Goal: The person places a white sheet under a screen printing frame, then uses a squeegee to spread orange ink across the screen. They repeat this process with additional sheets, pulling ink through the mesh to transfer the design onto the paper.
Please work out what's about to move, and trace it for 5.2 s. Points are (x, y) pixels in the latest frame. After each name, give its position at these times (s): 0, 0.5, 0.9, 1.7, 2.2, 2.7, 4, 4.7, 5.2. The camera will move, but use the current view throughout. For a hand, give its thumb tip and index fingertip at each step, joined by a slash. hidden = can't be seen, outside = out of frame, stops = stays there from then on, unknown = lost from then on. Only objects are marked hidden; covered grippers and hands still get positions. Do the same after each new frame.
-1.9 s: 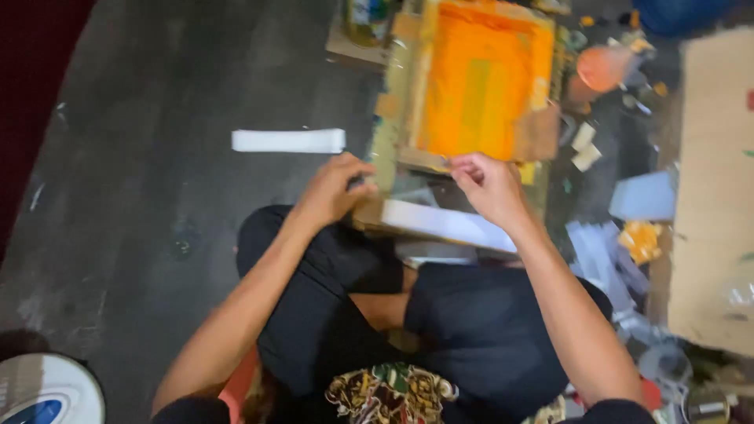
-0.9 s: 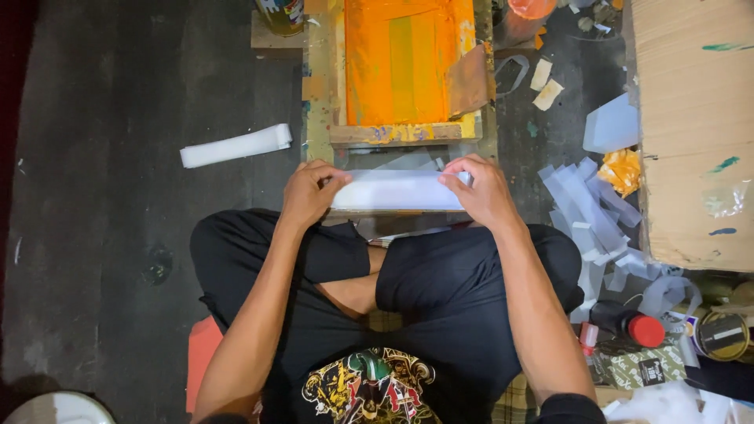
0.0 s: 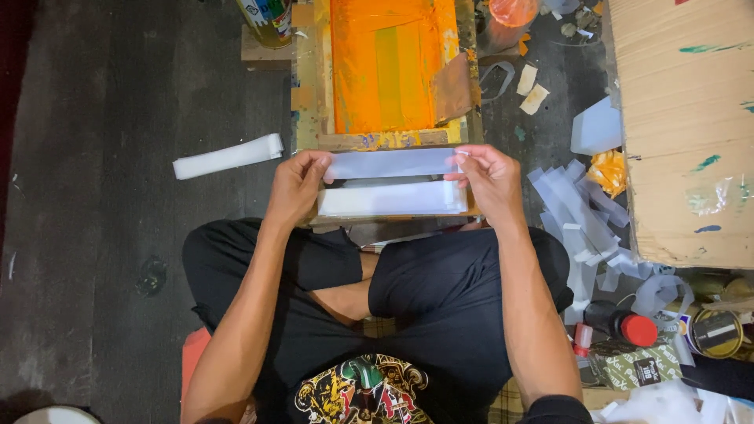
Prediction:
single translucent strip: (392, 163) (396, 158) (407, 164) (383, 131) (383, 112) (395, 101) (388, 96) (388, 97) (390, 106)
orange-inked screen printing frame: (390, 64) (390, 64) (390, 64) (396, 16) outside outside outside outside (394, 1)
left hand: (325, 160)/(334, 159) (327, 153)/(333, 150) (321, 153)/(310, 138) (304, 71)/(301, 66) (299, 50)/(292, 37) (296, 41)/(292, 30) (295, 42)/(288, 32) (295, 42)/(289, 32) (299, 59)/(292, 52)
right hand: (459, 158)/(457, 149) (466, 152)/(463, 146) (478, 151)/(478, 136) (454, 172)/(435, 146) (428, 168)/(411, 154) (415, 164)/(409, 154) (409, 158)/(397, 143) (409, 160)/(397, 144) (440, 175)/(426, 165)

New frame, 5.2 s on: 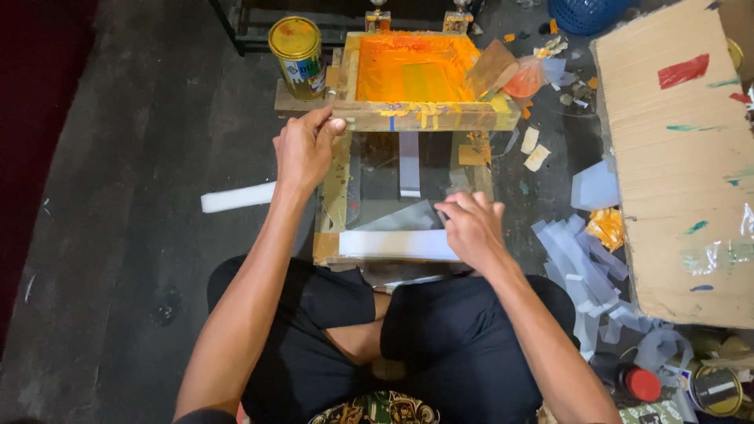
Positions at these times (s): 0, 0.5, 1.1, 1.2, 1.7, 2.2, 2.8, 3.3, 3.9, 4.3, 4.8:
stack of white strips: (404, 245) (404, 245) (406, 245) (404, 248) (410, 245) (408, 253) (410, 243) (412, 232) (414, 231) (412, 228) (410, 241)
orange-inked screen printing frame: (421, 77) (411, 113) (407, 126) stops
left hand: (338, 119)/(330, 111) (349, 190)/(341, 182) (343, 200)/(337, 185) (350, 211)/(356, 200) (377, 261)/(385, 236) (379, 258)/(381, 239) (376, 239)/(374, 236) (374, 236)/(377, 225) (382, 232)/(375, 210) (363, 230)/(376, 218) (369, 259)/(374, 240)
right hand: (453, 222)/(440, 212) (470, 229)/(451, 221) (472, 233)/(452, 215) (467, 234)/(446, 220) (441, 266)/(439, 232) (448, 267)/(436, 240) (428, 270)/(438, 233) (447, 242)/(447, 227) (464, 250)/(453, 220) (466, 237)/(451, 223) (452, 264)/(453, 237)

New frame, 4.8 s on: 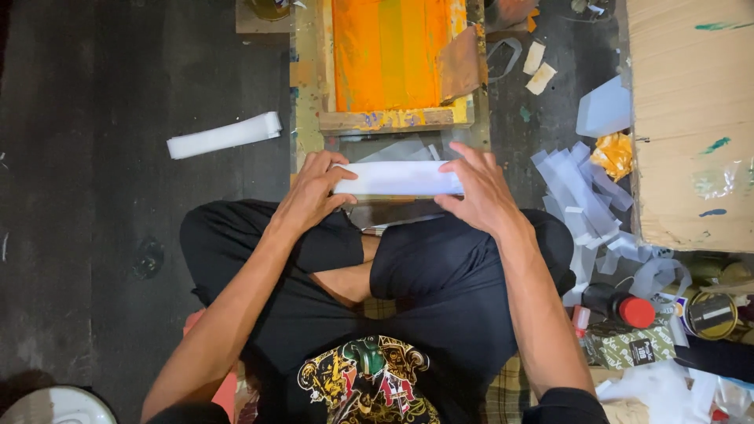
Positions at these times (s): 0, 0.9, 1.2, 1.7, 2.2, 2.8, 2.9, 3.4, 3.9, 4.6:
brown squeegee: (459, 64) (459, 64) (459, 64) (461, 64) (409, 19) (389, 43) (391, 74) stops
left hand: (351, 198)/(355, 177) (359, 178)/(351, 150) (359, 175)/(356, 151) (318, 88)/(316, 72) (363, 35)/outside (370, 60)/(369, 45) (365, 82)/(371, 65) (366, 86)/(368, 75) (373, 84)/(372, 71) (364, 85)/(372, 73)
right hand: (442, 200)/(443, 170) (471, 167)/(473, 155) (469, 170)/(471, 156) (465, 99)/(482, 96) (421, 41)/(420, 19) (408, 60)/(405, 41) (412, 85)/(408, 67) (412, 90)/(415, 74) (414, 94)/(414, 76) (414, 87)/(413, 69)

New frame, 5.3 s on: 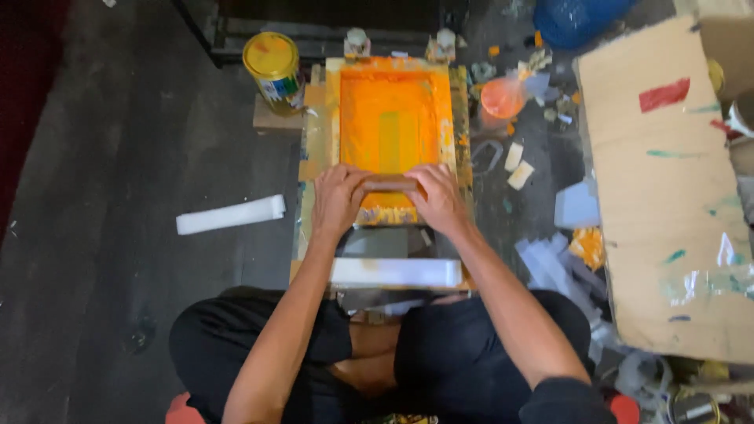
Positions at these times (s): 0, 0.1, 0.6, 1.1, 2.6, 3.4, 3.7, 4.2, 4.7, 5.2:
brown squeegee: (389, 184) (389, 185) (390, 122) (388, 193) (388, 189) (388, 111) (389, 151) (391, 188) (388, 119) (389, 164)
left hand: (367, 187)/(372, 178) (366, 190)/(370, 179) (366, 126)/(370, 118) (364, 194)/(367, 186) (361, 197)/(365, 181) (364, 119)/(369, 104) (365, 157)/(368, 143) (367, 198)/(373, 174) (368, 127)/(367, 109) (365, 170)/(368, 157)
right hand: (408, 188)/(404, 179) (407, 187)/(403, 180) (403, 127)/(403, 118) (408, 198)/(404, 189) (412, 197)/(411, 183) (408, 123)/(409, 105) (411, 161)/(410, 145) (412, 199)/(414, 180) (408, 131)/(410, 110) (411, 171)/(411, 156)

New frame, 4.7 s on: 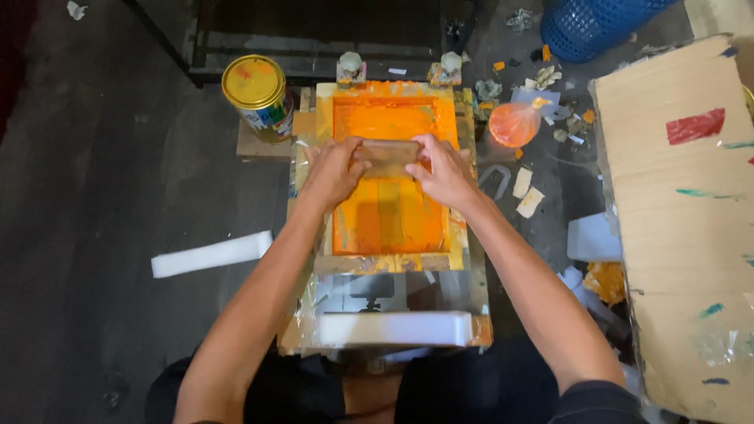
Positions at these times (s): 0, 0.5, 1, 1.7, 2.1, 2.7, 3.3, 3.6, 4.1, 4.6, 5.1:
brown squeegee: (389, 157) (390, 212) (391, 235) (390, 155) (392, 230) (392, 209) (390, 179) (392, 238) (391, 220) (387, 153) (388, 240)
left hand: (366, 165)/(364, 144) (363, 218)/(366, 204) (365, 249)/(369, 224) (362, 164)/(366, 149) (365, 236)/(367, 224) (369, 215)/(369, 192) (368, 187)/(365, 175) (367, 248)/(366, 230) (363, 233)/(368, 195) (360, 162)/(365, 147) (359, 246)/(364, 232)
right hand: (411, 169)/(413, 146) (416, 219)/(415, 204) (413, 247)/(416, 223) (411, 164)/(412, 147) (417, 239)/(416, 223) (415, 219)/(413, 194) (415, 188)/(414, 174) (415, 243)/(417, 231) (413, 227)/(413, 201) (411, 162)/(411, 144) (414, 248)/(416, 233)

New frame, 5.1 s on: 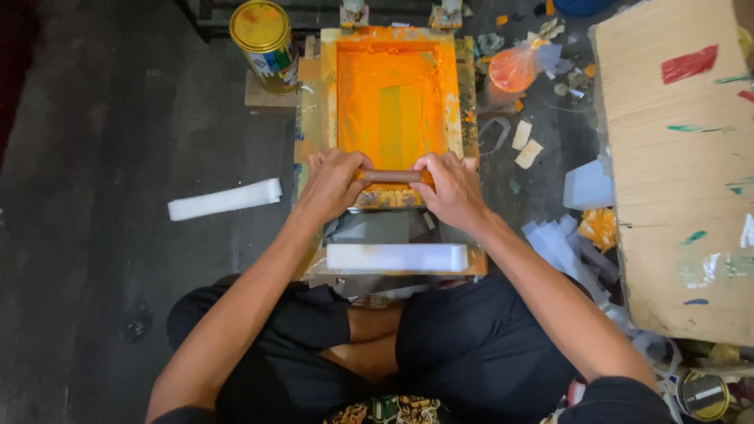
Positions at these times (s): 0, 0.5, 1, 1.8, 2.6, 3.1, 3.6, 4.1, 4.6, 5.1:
brown squeegee: (390, 177) (392, 156) (391, 95) (392, 171) (391, 117) (392, 178) (392, 127) (389, 116) (392, 174) (390, 120)
left hand: (363, 184)/(368, 170) (368, 162)/(372, 138) (363, 104)/(366, 90) (370, 179)/(372, 154) (363, 125)/(368, 111) (368, 189)/(368, 171) (371, 140)/(368, 120) (367, 124)/(365, 107) (368, 184)/(369, 159) (365, 132)/(368, 105)
right hand: (415, 185)/(416, 169) (416, 163)/(414, 139) (411, 104)/(412, 85) (417, 182)/(415, 155) (414, 126)/(411, 110) (415, 188)/(416, 170) (413, 137)/(411, 111) (415, 127)/(410, 110) (416, 183)/(414, 165) (412, 127)/(413, 104)

